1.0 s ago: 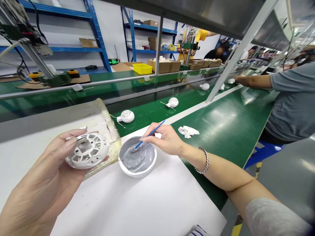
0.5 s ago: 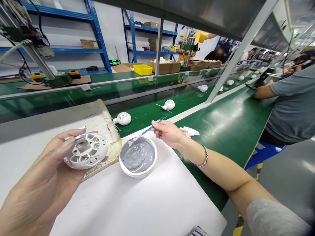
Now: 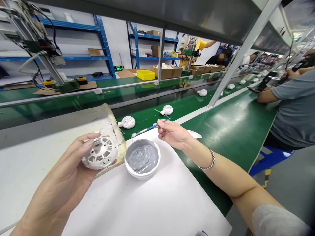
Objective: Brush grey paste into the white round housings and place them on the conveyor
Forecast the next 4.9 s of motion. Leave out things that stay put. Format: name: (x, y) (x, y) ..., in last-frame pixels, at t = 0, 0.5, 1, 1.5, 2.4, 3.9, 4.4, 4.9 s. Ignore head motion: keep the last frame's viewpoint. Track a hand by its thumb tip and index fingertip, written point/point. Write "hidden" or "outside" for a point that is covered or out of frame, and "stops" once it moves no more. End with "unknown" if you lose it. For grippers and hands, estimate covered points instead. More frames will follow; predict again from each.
blue-handled brush: (151, 128) (156, 126) (157, 129) (140, 132) (153, 134) (177, 132) (174, 142) (162, 143)
white round housing: (100, 153) (99, 153) (101, 153) (106, 159) (111, 159) hidden hidden hidden
white round housing: (167, 110) (167, 110) (167, 110) (167, 110) (167, 110) (167, 110) (148, 119) (125, 112)
left hand: (97, 138)/(99, 135) (96, 138)/(99, 135) (99, 138)/(101, 136) (102, 144)/(109, 139) (115, 152)/(111, 143) unknown
right hand: (157, 120)/(157, 124) (163, 121)/(165, 120) (163, 121)/(164, 126) (144, 125)/(149, 126) (149, 131)/(155, 131) (173, 130)/(166, 129) (167, 144)/(165, 144) (158, 144)/(156, 147)

